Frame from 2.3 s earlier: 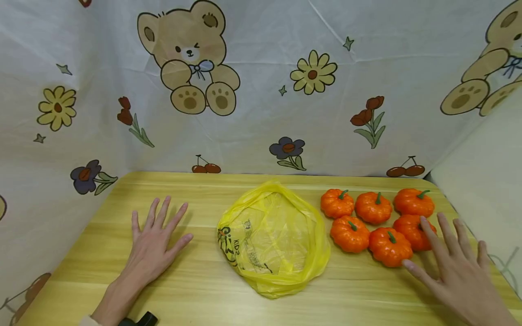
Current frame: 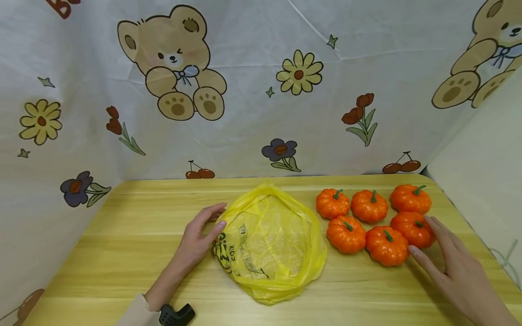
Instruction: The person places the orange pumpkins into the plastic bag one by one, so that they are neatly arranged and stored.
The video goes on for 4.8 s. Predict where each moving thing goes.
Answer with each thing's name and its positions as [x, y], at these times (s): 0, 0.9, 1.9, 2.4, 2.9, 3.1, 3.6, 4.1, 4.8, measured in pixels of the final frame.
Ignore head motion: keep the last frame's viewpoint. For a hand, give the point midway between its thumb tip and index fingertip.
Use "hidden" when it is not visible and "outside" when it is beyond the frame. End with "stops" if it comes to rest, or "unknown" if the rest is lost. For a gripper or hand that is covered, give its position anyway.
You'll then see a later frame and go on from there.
small orange pumpkin: [412, 230] [412, 230] [412, 232] [413, 234] [419, 232] [421, 231] [423, 231] [426, 226] [406, 192]
left hand: [227, 215] [234, 225] stops
right hand: [425, 234] [427, 235] [424, 236] [426, 240] [435, 237] [436, 237] [438, 237] [441, 232] [419, 199]

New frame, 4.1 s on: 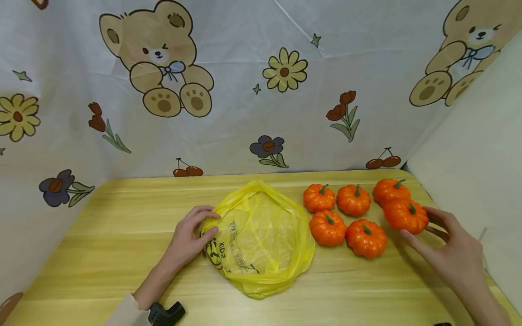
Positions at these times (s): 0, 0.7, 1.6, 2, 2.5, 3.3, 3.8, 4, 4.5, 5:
small orange pumpkin: [405, 216] [386, 185] [332, 188] [311, 183] [293, 176] [268, 166] [243, 194] [239, 200] [233, 217] [230, 224]
right hand: [418, 222] [398, 191] [344, 192] [322, 187] [303, 179] [277, 171] [252, 196] [248, 202] [241, 218] [238, 224]

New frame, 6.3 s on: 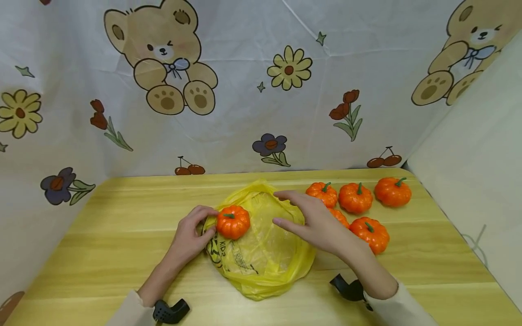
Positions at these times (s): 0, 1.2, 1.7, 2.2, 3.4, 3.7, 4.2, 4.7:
small orange pumpkin: [369, 235] [369, 235] [369, 235] [376, 233] [388, 217] [384, 211] [372, 197] [344, 181]
right hand: [276, 208] [368, 209] [370, 230] [369, 236] [381, 221] [380, 218] [368, 203] [340, 186]

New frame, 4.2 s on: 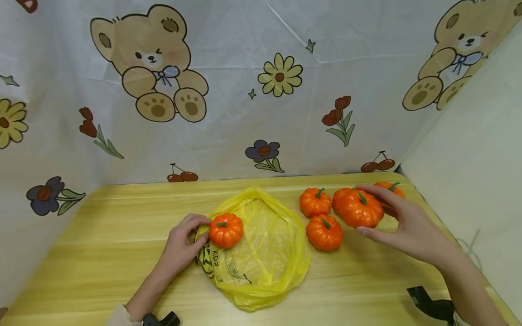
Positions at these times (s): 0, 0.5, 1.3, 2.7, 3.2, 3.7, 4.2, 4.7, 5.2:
small orange pumpkin: [360, 209] [330, 191] [294, 168] [253, 207] stops
right hand: [361, 209] [332, 193] [296, 169] [252, 206] [254, 209] [258, 209] [254, 208] [255, 209] [288, 201]

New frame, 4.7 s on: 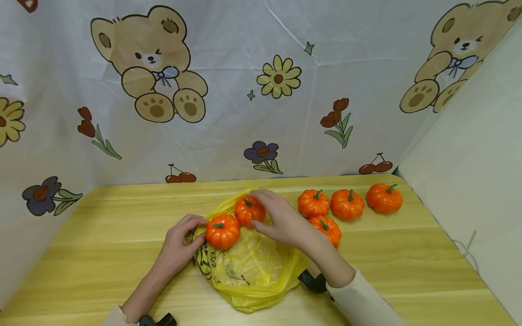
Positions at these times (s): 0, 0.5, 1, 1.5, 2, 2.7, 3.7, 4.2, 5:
small orange pumpkin: [384, 198] [384, 198] [384, 198] [384, 198] [384, 198] [384, 198] [381, 202] [383, 197] [375, 188]
right hand: [253, 210] [287, 202] [338, 188] [374, 184] [396, 184] [392, 191] [383, 200] [385, 194] [378, 185]

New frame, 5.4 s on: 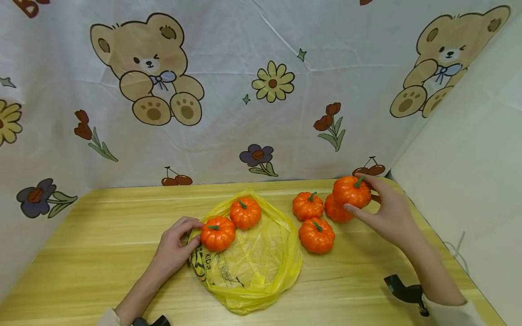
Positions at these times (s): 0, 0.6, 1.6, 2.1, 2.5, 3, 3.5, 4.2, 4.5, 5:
small orange pumpkin: [352, 193] [333, 199] [280, 225] [245, 257] [231, 270] [231, 271] [224, 270] stops
right hand: [354, 191] [335, 199] [282, 225] [244, 255] [230, 271] [244, 259] [237, 264] [253, 242] [278, 228] [323, 219]

